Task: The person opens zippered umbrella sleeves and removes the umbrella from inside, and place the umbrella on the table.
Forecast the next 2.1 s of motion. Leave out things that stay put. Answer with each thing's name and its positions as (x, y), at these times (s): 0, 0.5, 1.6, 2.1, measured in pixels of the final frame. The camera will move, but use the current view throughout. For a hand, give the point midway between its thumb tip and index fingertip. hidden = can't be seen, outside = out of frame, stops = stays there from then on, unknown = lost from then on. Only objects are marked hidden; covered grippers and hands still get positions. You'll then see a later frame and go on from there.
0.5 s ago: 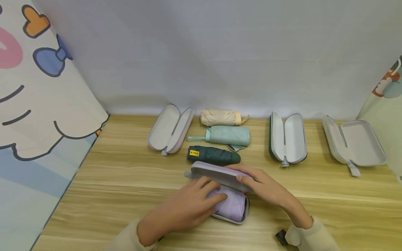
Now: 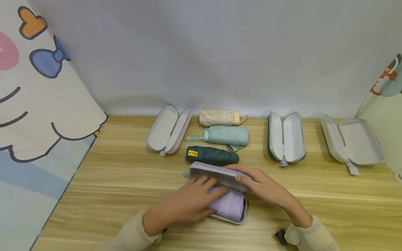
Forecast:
purple folded umbrella: (224, 203) (223, 203) (195, 196) (172, 175)
purple zippered umbrella case: (220, 190) (220, 190) (236, 195) (266, 191)
left hand: (219, 197) (216, 194) (187, 189) (168, 172)
right hand: (225, 168) (225, 168) (241, 170) (277, 167)

